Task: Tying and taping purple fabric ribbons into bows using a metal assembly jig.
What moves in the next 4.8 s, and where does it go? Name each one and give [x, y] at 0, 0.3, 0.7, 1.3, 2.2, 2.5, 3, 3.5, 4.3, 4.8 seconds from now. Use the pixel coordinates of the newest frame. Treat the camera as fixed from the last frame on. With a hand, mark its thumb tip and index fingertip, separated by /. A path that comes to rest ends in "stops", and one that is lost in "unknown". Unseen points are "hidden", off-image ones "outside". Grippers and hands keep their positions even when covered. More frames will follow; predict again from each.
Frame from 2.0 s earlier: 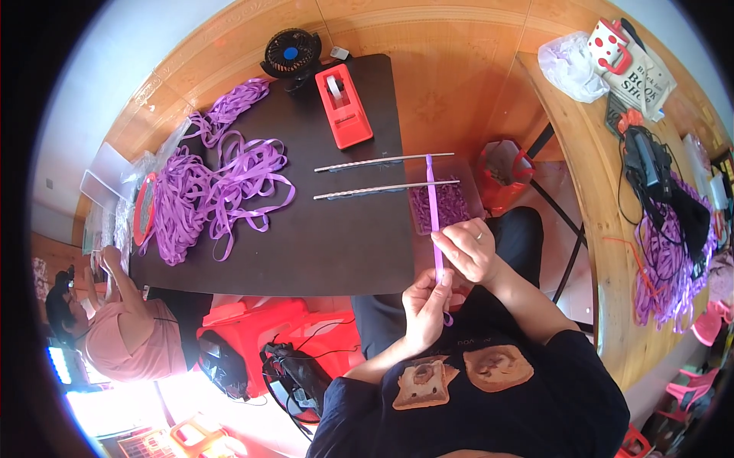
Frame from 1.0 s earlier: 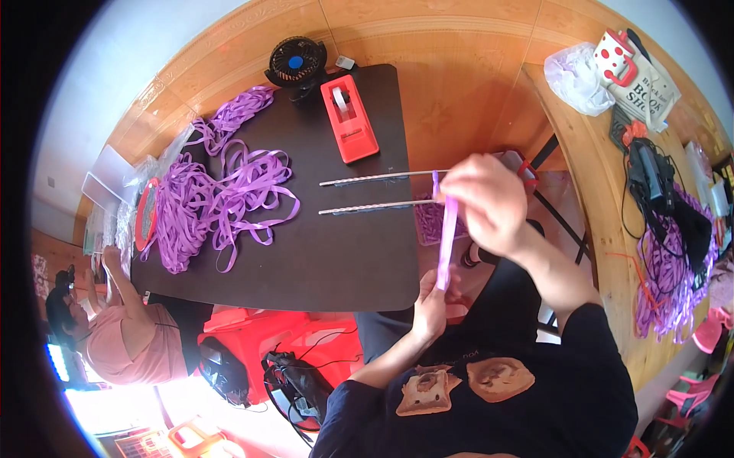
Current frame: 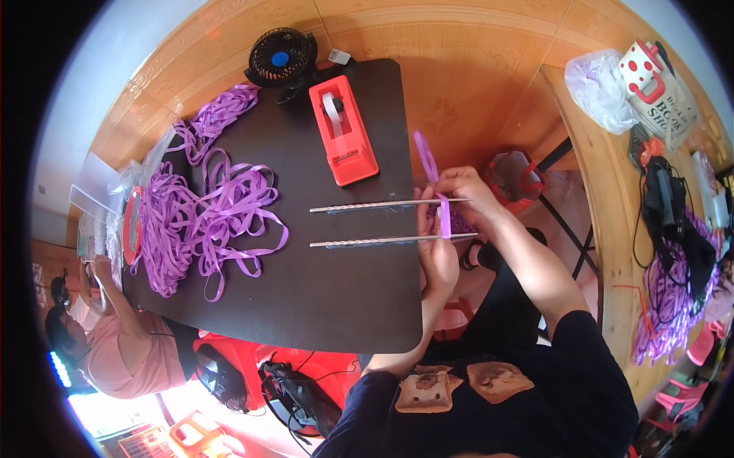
purple ribbon: [443, 206] [439, 215] [440, 235] [442, 246] [442, 247] [442, 244] [440, 243] [441, 253] [441, 204] [439, 212]
left hand: [438, 213]/[426, 192] [437, 217]/[443, 213] [442, 281]/[453, 278] [439, 299]/[450, 295] [427, 301]/[439, 289] [443, 298]/[444, 288] [442, 300]/[442, 293] [443, 313]/[444, 308] [443, 221]/[428, 199] [439, 216]/[443, 207]
right hand: [432, 184]/[436, 189] [437, 214]/[434, 225] [462, 260]/[461, 257] [445, 289]/[446, 289] [445, 310]/[438, 306] [443, 319]/[438, 309] [471, 294]/[470, 284] [451, 303]/[445, 296] [429, 185]/[432, 189] [447, 216]/[439, 209]

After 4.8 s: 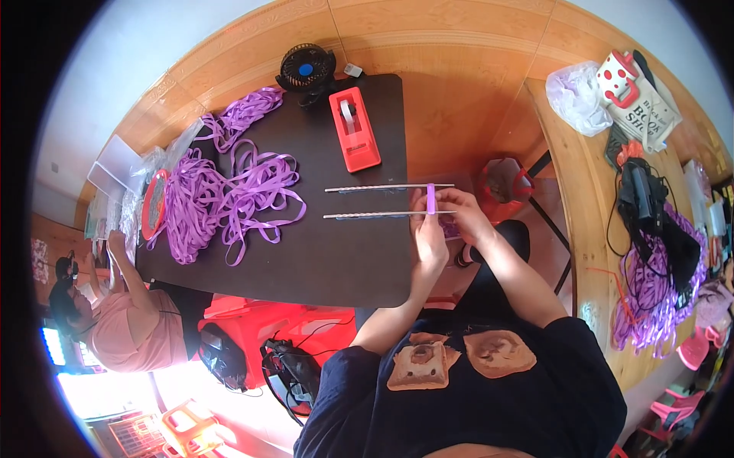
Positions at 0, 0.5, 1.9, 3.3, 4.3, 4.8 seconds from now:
left hand: [431, 202]/[435, 195] [429, 213]/[435, 207] [410, 206]/[432, 218] [402, 202]/[446, 204] [400, 203]/[441, 210] [400, 205]/[441, 210]
right hand: [438, 203]/[431, 198] [430, 227]/[424, 225] [435, 218]/[433, 225] [364, 148]/[368, 157] [428, 175]/[430, 181] [439, 198]/[444, 199]

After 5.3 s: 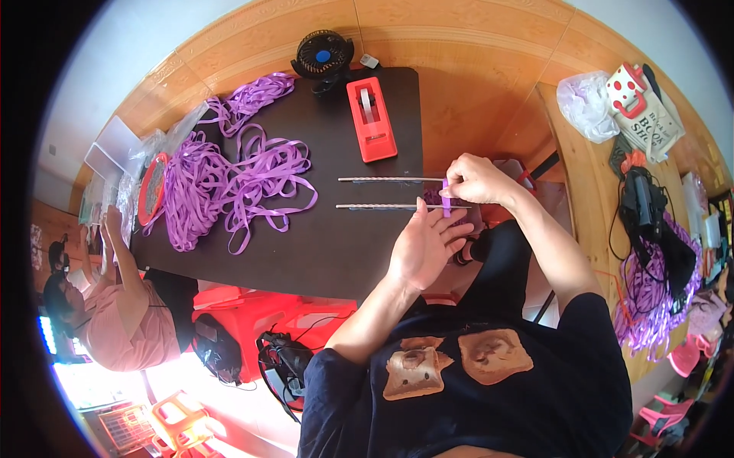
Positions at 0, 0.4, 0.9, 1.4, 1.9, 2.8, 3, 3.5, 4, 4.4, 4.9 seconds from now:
left hand: [418, 199]/[454, 206] [420, 200]/[455, 206] [421, 201]/[454, 207] [418, 201]/[454, 206] [418, 202]/[454, 207] [420, 202]/[455, 205] [419, 201]/[456, 205] [418, 200]/[457, 206] [418, 201]/[454, 206] [420, 202]/[455, 207] [443, 215]/[462, 214]
right hand: [446, 196]/[463, 195] [447, 196]/[463, 196] [449, 193]/[454, 197] [450, 197]/[445, 199] [439, 195]/[429, 190] [451, 192]/[438, 168] [457, 177]/[434, 166] [449, 185]/[435, 166] [449, 194]/[454, 166] [450, 193]/[449, 169] [446, 183]/[442, 176]

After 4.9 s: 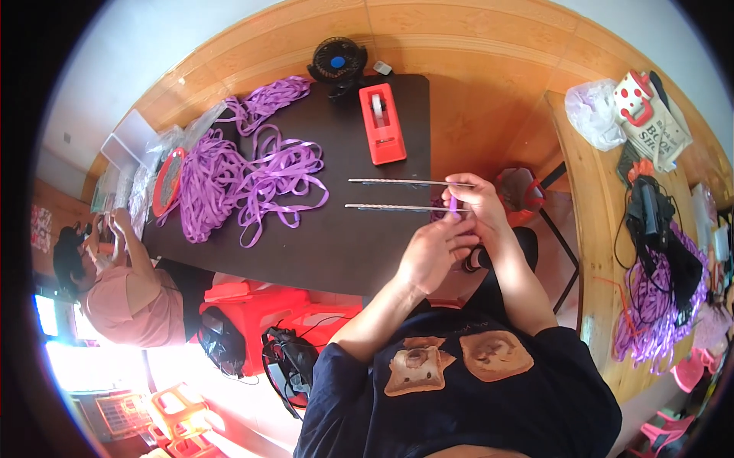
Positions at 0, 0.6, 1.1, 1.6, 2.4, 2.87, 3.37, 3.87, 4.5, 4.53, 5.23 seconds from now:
purple ribbon: hidden hidden [401, 263] [390, 252] [447, 250] [463, 242] [477, 252] [506, 247] [477, 259] [480, 257] [473, 256]
loose tangle of purple ribbons: [281, 177] [281, 177] [320, 196] [293, 194] [316, 220] [293, 203] stops
left hand: [448, 217]/[467, 217] [336, 214]/[327, 205] [361, 222]/[357, 207] [251, 159]/[254, 154] [307, 209]/[318, 188] [261, 196]/[259, 185] [444, 279]/[458, 250] [432, 267]/[433, 266] [472, 261]/[477, 265] [471, 260]/[476, 264] [472, 268]/[476, 266]
right hand: [453, 188]/[449, 181] [502, 180]/[503, 169] [433, 259]/[419, 252] [454, 290]/[449, 284] [515, 255]/[511, 245] [537, 251]/[531, 244] [521, 252]/[519, 243] [580, 228]/[565, 221] [496, 251]/[483, 242] [499, 247]/[487, 242] [477, 276]/[466, 243]

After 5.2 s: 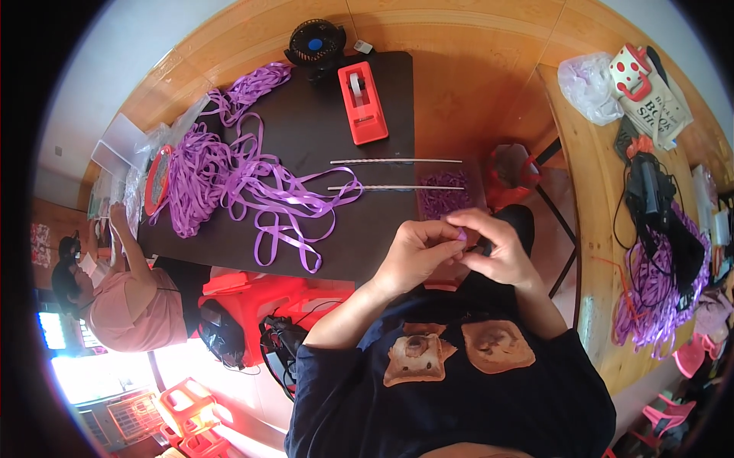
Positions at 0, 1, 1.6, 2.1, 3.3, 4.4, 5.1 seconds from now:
purple ribbon: [461, 236] [465, 238] [462, 245] hidden [468, 183] [438, 214] [435, 224]
left hand: [460, 249]/[465, 246] [449, 238]/[461, 233] [456, 249]/[463, 255] [453, 253]/[454, 248] [467, 203]/[473, 201] [434, 264]/[444, 261] [432, 267]/[437, 260]
right hand: [467, 256]/[452, 221] [478, 238]/[474, 227] [469, 248]/[467, 239] [468, 247]/[468, 245] [468, 158]/[466, 146] [432, 243]/[429, 243] [430, 288]/[429, 289]

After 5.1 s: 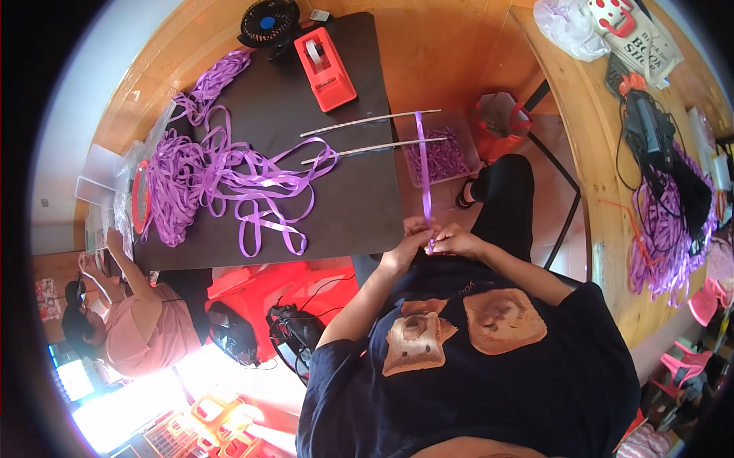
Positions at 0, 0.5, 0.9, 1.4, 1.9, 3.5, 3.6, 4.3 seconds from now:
purple ribbon: [425, 183] [425, 181] [425, 181] [427, 181] [428, 175] [470, 172] [472, 177] [467, 198]
left hand: [429, 229]/[433, 221] [431, 240]/[429, 239] [434, 253]/[432, 248] [436, 251]/[432, 247] [440, 237]/[439, 238] [472, 183]/[481, 187] [472, 187]/[480, 192] [467, 207]/[467, 199]
right hand: [430, 251]/[429, 253] [429, 251]/[429, 251] [434, 250]/[435, 250] [437, 246]/[437, 246] [438, 243]/[438, 241] [496, 169]/[484, 160] [494, 169]/[480, 164] [473, 191]/[477, 209]

